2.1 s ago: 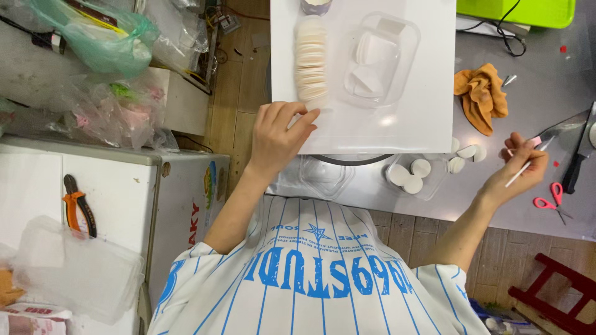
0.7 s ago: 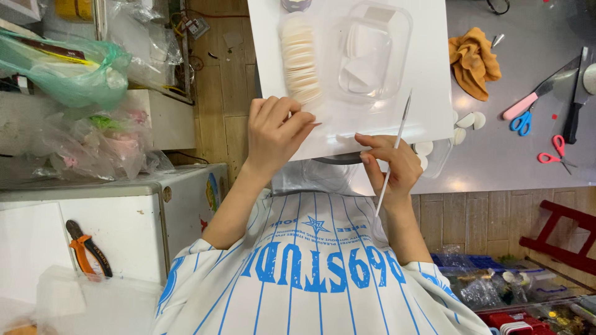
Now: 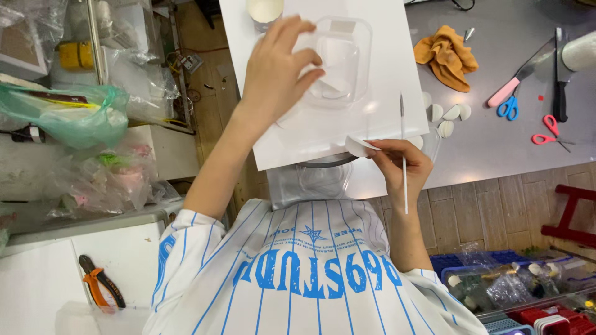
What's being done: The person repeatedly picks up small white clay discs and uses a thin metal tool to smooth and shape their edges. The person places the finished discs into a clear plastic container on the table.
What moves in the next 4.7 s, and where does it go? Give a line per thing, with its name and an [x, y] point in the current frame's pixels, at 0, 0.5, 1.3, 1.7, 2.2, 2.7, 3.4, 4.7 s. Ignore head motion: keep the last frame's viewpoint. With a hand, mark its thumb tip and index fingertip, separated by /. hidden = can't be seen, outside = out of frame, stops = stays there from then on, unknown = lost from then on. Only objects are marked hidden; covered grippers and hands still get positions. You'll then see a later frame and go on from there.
thin white-handled brush: [404, 156] [409, 157] [400, 151] [398, 151] [400, 151] [402, 154] [400, 154] [391, 154]
left hand: [319, 77]/[315, 69] [334, 51]/[338, 45] [331, 72]/[325, 67] [343, 66]/[332, 60] [343, 64]/[332, 56] [339, 75]/[343, 63] [336, 67]/[340, 65] [345, 67]/[348, 68]

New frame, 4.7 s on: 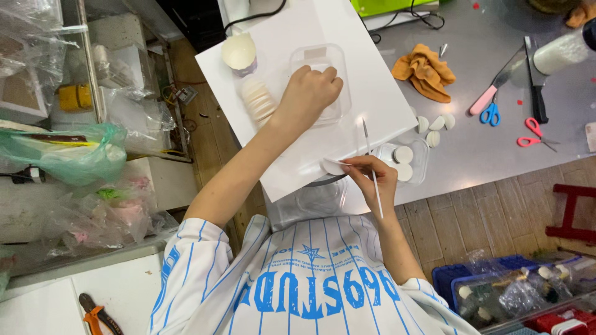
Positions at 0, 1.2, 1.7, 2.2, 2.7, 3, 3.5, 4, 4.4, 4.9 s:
thin white-handled brush: [373, 169] [376, 167] [370, 166] [374, 168] [363, 166] [368, 166] [361, 169] [376, 173] [361, 174] [379, 170]
white folded half-disc: [332, 167] [337, 163] [326, 161] [326, 162] [323, 156] [330, 157] [334, 182] [335, 182] [343, 197] [335, 183]
thin white disc piece: hidden [323, 85] [326, 148] [324, 149] [320, 152] [330, 154] [334, 179] [335, 181] [343, 197] [335, 183]
left hand: [322, 92]/[325, 93] [309, 97]/[327, 89] [310, 154]/[308, 139] [307, 148]/[302, 134] [326, 157]/[324, 131] [319, 171]/[318, 132] [320, 191]/[325, 162] [314, 180]/[322, 168] [319, 191]/[325, 177] [326, 210]/[320, 187]
right hand: [348, 167]/[347, 161] [349, 164]/[350, 158] [342, 155]/[344, 148] [350, 158]/[353, 151] [338, 163]/[338, 154] [344, 158]/[342, 152] [359, 183]/[349, 175] [357, 177]/[354, 173] [373, 183]/[352, 181] [343, 177]/[349, 171]

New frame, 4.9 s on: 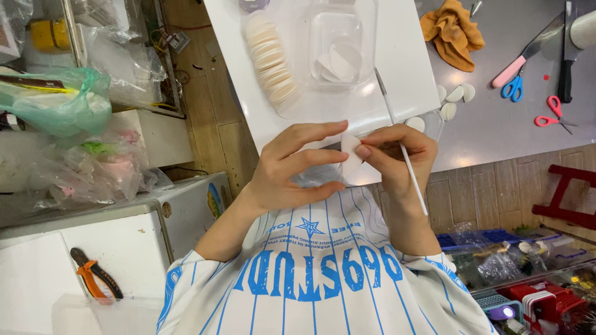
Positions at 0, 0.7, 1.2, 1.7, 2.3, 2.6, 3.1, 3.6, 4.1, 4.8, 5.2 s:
thin white-handled brush: [401, 142] [380, 177] [327, 150] outside [381, 82] [392, 131] [377, 155] outside [368, 119] [382, 168] [412, 92]
white folded half-disc: [353, 154] [331, 159] [286, 147] [233, 137] [259, 123] [293, 140] [281, 131] [243, 123] [256, 120] [282, 134] [239, 139]
thin white disc piece: [353, 154] [331, 159] [286, 147] [233, 137] [259, 121] [292, 138] [281, 131] [243, 123] [256, 120] [282, 134] [239, 139]
left hand: [342, 183]/[340, 157] [320, 180]/[316, 148] [277, 163]/[287, 143] [215, 150]/[231, 128] [230, 126]/[253, 119] [262, 139]/[291, 130] [256, 135]/[278, 125] [217, 132]/[239, 111] [228, 129]/[251, 116] [255, 140]/[275, 124] [253, 156]/[219, 119]
right hand: [360, 148]/[367, 141] [324, 165]/[335, 166] [293, 156]/[291, 147] outside [345, 77]/[337, 77] [348, 140]/[340, 130] [319, 146]/[326, 130] outside [332, 136]/[324, 119] [342, 166]/[343, 141] [370, 77]/[364, 55]

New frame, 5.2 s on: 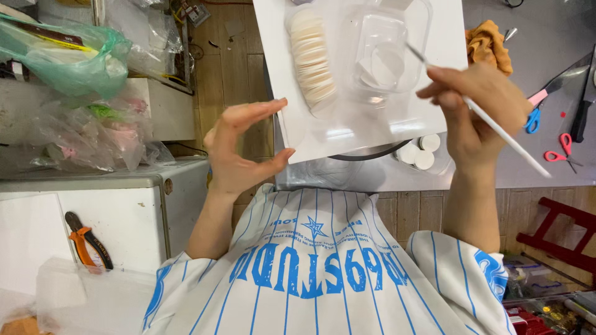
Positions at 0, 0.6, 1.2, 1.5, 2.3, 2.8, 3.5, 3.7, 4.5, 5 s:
thin white-handled brush: [479, 111] [454, 138] [435, 159] [446, 150] [415, 189] [433, 192] [433, 182] [437, 170] [462, 165] [451, 163]
white folded half-disc: [283, 128] [301, 124] hidden hidden [389, 194] [400, 179] [402, 166] [404, 154] [418, 147] [405, 139]
thin white disc piece: [283, 128] [301, 124] hidden hidden [389, 194] [400, 179] [402, 166] [404, 154] [418, 147] hidden
thin white disc piece: hidden hidden hidden hidden hidden hidden hidden hidden [406, 86] [402, 136]
left hand: [294, 148]/[267, 105] [299, 137]/[298, 100] [330, 137]/[360, 109] [332, 141]/[360, 114] [384, 206]/[418, 180] [387, 79]/[393, 51] [383, 76]/[397, 58] [384, 77]/[397, 59] [393, 91]/[382, 86] [397, 141]/[384, 148]
right hand: [437, 88]/[432, 65] [378, 16]/[372, 19] [387, 147]/[383, 141] [389, 140]/[385, 133] [394, 196]/[393, 188] [402, 185]/[419, 184] [405, 171]/[419, 170] [410, 157]/[424, 158] [427, 150]/[439, 149] [410, 144]/[424, 142]

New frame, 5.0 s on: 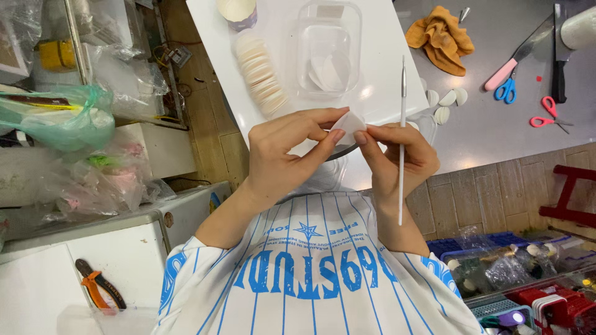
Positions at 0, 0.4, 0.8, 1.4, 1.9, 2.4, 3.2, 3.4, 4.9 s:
thin white-handled brush: [402, 142] [399, 143] [401, 146] [392, 160] [392, 147] [367, 165] [422, 119] [416, 111] [367, 137]
white folded half-disc: [350, 128] [348, 128] [353, 126] [352, 141] [333, 146] [328, 159] [378, 110] [373, 102] [370, 90]
thin white disc piece: [347, 126] [348, 126] [352, 125] [348, 145] [336, 148] [332, 159] hidden hidden hidden
white folded half-disc: hidden hidden hidden hidden hidden hidden [281, 109] [281, 109] [347, 126]
left hand: [337, 132]/[327, 140] [339, 134]/[330, 142] [343, 136]/[330, 146] [336, 140]/[324, 122] [328, 150]/[304, 132] [330, 163]/[320, 159] [289, 136]/[285, 119] [288, 132]/[285, 111] [318, 57]/[322, 64]
right hand: [362, 132]/[374, 128] [359, 131]/[371, 126] [362, 130]/[373, 127] [352, 150]/[366, 153] [337, 158]/[355, 142] [333, 160]/[344, 156] [398, 102]/[398, 100] [399, 93]/[399, 92] [353, 129]/[351, 116]

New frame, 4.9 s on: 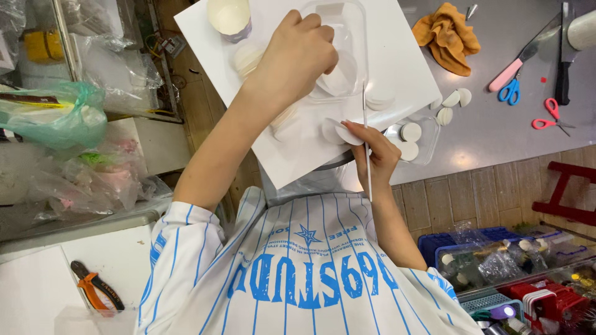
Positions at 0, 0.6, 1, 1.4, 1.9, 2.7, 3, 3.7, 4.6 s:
thin white-handled brush: [367, 144] [396, 133] [382, 140] [397, 134] [385, 147] [364, 149] [380, 145] [384, 153] outside
white folded half-disc: [346, 133] [379, 130] [364, 130] [370, 112] [334, 128] [341, 169] [347, 154] [337, 157] [232, 154]
thin white disc piece: [337, 74] [325, 101] [333, 127] [329, 118] [331, 125] [341, 167] [347, 154] [338, 157] [229, 154]
left hand: [317, 60]/[321, 68] [321, 119]/[309, 102] [322, 129]/[324, 102] [318, 119]/[313, 105] [335, 129]/[337, 94] [317, 153]/[330, 141] [325, 164]/[325, 148] [334, 176]/[317, 146] [212, 172]/[224, 154]
right hand: [352, 135]/[350, 122] [372, 126]/[381, 121] [359, 123]/[365, 118] [372, 117]/[372, 105] [346, 136]/[350, 125] [375, 163]/[358, 161] [367, 164]/[362, 141] [355, 155]/[360, 138] [238, 16]/[234, 9]

